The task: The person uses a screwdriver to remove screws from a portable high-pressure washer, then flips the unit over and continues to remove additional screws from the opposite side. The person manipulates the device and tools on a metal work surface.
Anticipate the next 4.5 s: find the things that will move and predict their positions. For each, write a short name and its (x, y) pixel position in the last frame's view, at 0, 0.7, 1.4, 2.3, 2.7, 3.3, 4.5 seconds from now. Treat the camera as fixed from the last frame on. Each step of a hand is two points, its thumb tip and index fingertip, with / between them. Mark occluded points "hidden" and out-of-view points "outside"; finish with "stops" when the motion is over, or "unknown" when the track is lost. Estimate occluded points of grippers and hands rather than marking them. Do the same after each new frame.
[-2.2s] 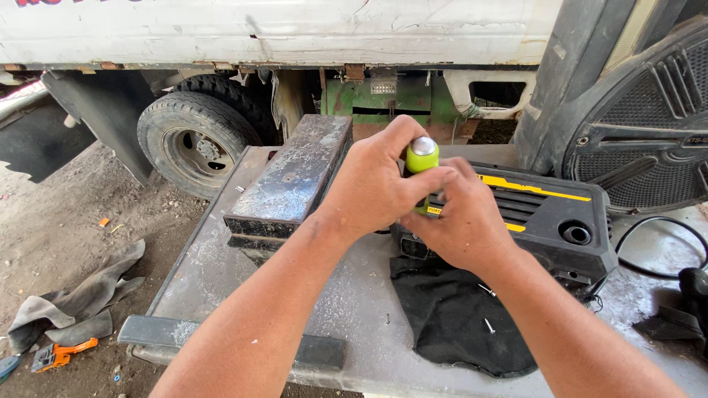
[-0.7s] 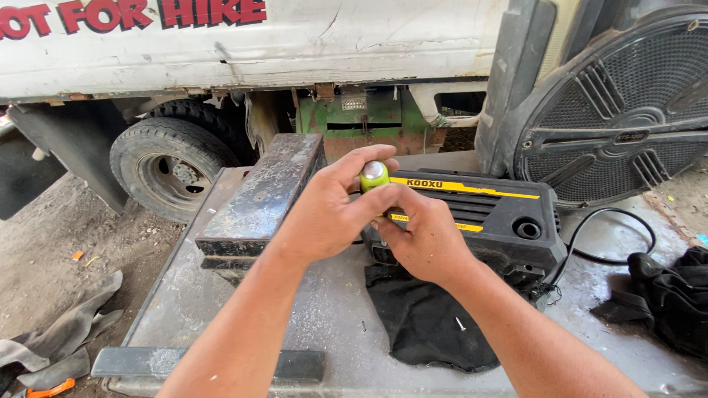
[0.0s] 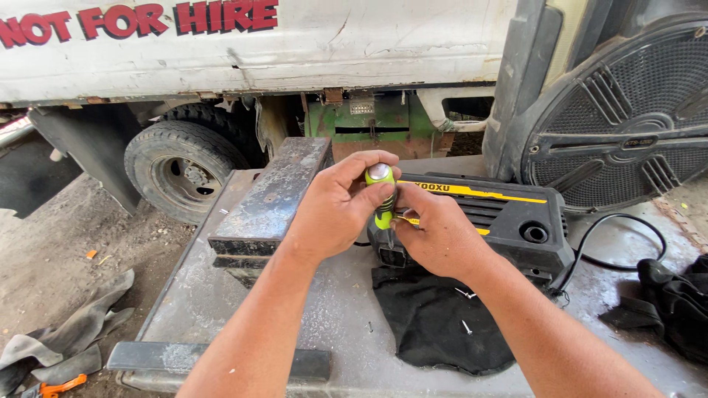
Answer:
green and black screwdriver: (384, 202) (386, 198) (385, 189) (387, 191) (383, 195) (384, 192) (414, 176)
left hand: (394, 189)/(392, 162) (406, 184)/(382, 168) (410, 177)/(390, 148) (407, 172)/(382, 161) (398, 185)/(390, 159) (404, 179)/(377, 165) (423, 172)/(410, 140)
right hand: (392, 225)/(387, 200) (383, 227)/(388, 200) (389, 219)/(386, 194) (381, 225)/(391, 196) (383, 224)/(382, 199) (383, 227)/(389, 194) (456, 275)/(470, 180)

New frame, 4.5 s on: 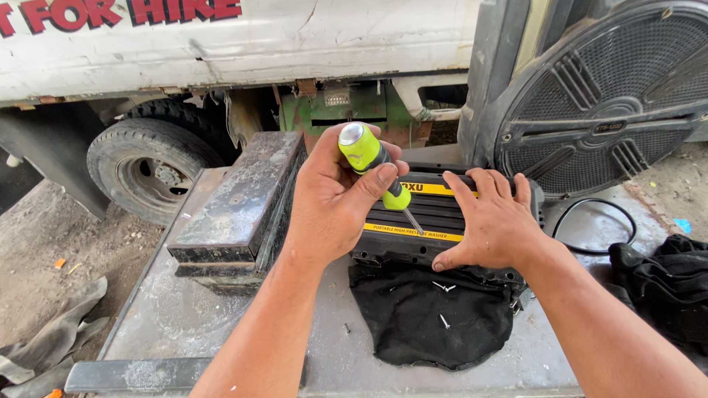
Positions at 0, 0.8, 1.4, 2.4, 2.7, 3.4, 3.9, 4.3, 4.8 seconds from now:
green and black screwdriver: (382, 175) (417, 226) (430, 176) (433, 168) (435, 168) (440, 171) (439, 167) (433, 175) (429, 177)
left hand: (391, 170)/(377, 137) (446, 244)/(435, 195) (457, 178)/(422, 155) (464, 156)/(450, 128) (454, 158)/(447, 123) (463, 152)/(440, 137) (465, 153)/(440, 131) (451, 157)/(445, 125) (452, 158)/(462, 114)
right hand: (437, 272)/(449, 173) (434, 261)/(450, 166) (431, 233)/(439, 197) (426, 206)/(422, 182) (431, 207)/(426, 183) (429, 206)/(451, 196) (424, 204)/(440, 186) (433, 202)/(440, 177) (429, 209)/(435, 179)

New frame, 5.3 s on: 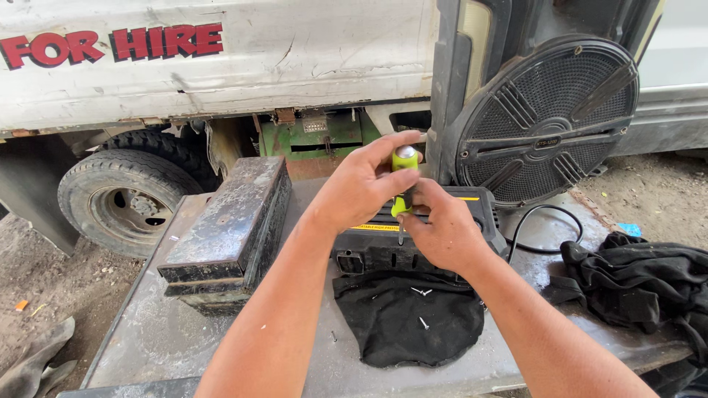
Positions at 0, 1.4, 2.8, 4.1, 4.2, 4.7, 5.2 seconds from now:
green and black screwdriver: (403, 188) (400, 285) (396, 308) stops
black and yellow pressure washer: (420, 228) (417, 226) (417, 226) (424, 237) (424, 238) (422, 255) (418, 259)
left hand: (421, 175)/(422, 140) (417, 301)/(423, 291) (387, 270)/(390, 185) (344, 188)/(348, 188) (346, 188)/(349, 188) (387, 183)/(385, 188) (374, 186)/(378, 179)
right hand: (403, 217)/(408, 190) (423, 267)/(405, 189) (445, 268)/(427, 183) (467, 186)/(478, 187) (468, 189)/(476, 189) (462, 206)/(465, 202) (444, 200)/(461, 190)

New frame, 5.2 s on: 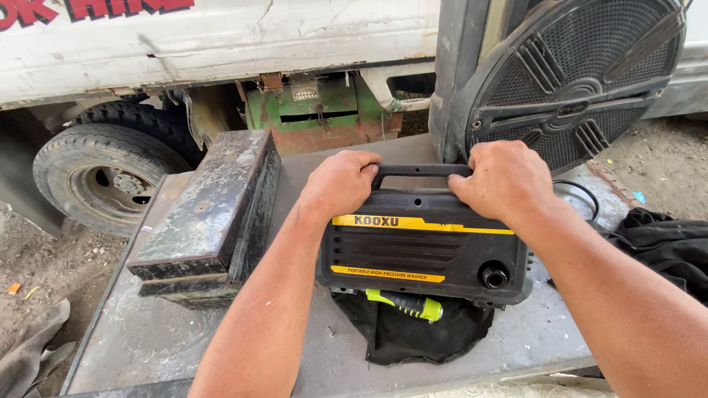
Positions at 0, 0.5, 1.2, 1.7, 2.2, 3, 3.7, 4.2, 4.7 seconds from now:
green and black screwdriver: (396, 301) (396, 301) (396, 301) (396, 301) (401, 304) (420, 209) (363, 193) (393, 174) (428, 186)
black and yellow pressure washer: (423, 243) (411, 243) (420, 246) (418, 241) (414, 224) (408, 226) (417, 228) (414, 222) (419, 225)
left hand: (374, 168)/(378, 159) (352, 173)/(359, 167) (406, 160)/(395, 176) (404, 154)/(383, 173) (417, 329)/(422, 316) (418, 243)/(411, 210) (366, 169)/(350, 165) (447, 181)/(411, 128) (472, 210)/(456, 158)
right hand: (455, 182)/(474, 170) (431, 178)/(445, 160) (416, 185)/(422, 165) (416, 183)/(422, 164) (409, 172)/(422, 147) (406, 169)/(413, 146) (406, 171)/(424, 147) (418, 165)/(417, 142) (411, 181)/(420, 158)

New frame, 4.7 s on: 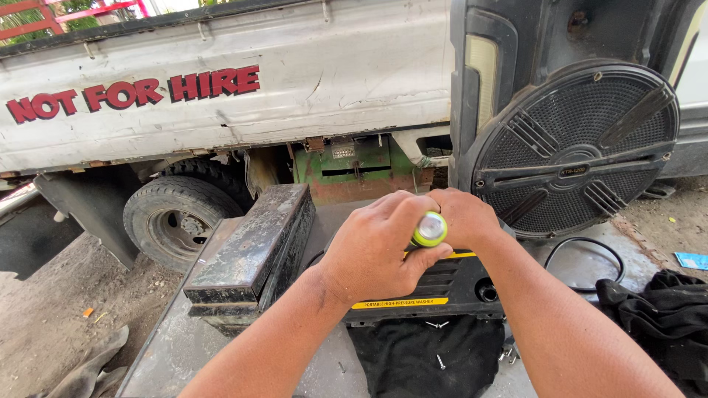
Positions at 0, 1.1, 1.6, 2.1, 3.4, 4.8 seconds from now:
green and black screwdriver: (424, 233) (442, 253) (438, 264) (444, 289) (429, 240) (424, 240)
left hand: (445, 252)/(429, 211) (439, 283)/(461, 262) (439, 296)/(456, 265) (460, 313)/(485, 273) (448, 249)/(429, 222) (416, 237)/(420, 230)
right hand: (418, 229)/(428, 209) (433, 231)/(431, 203) (426, 222)/(432, 201) (425, 224)/(429, 205) (421, 220)/(417, 196) (425, 264)/(390, 235)

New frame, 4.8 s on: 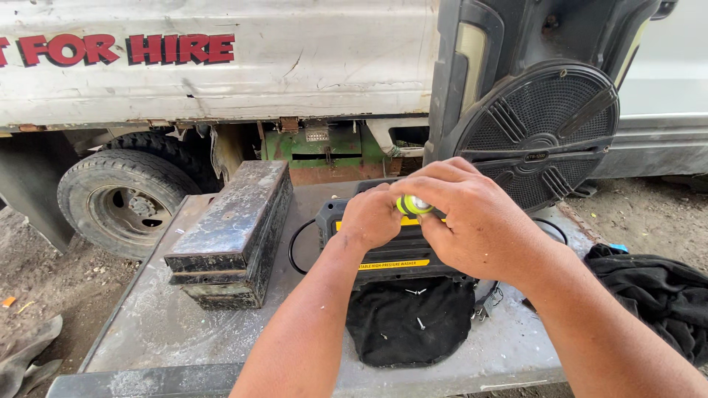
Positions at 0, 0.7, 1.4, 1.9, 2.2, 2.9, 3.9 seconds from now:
green and black screwdriver: (415, 205) (429, 196) (426, 193) (428, 194) (422, 202) (425, 201) (429, 186)
left hand: (400, 208)/(404, 202) (404, 205)/(403, 203) (401, 205)/(399, 200) (400, 211)/(410, 193) (400, 205)/(403, 201) (400, 207)/(402, 202) (367, 183)/(375, 165)
right hand: (427, 217)/(395, 190) (446, 206)/(417, 182) (420, 192)/(450, 200) (456, 211)/(421, 194) (415, 220)/(420, 178) (421, 208)/(437, 176) (429, 200)/(423, 169)

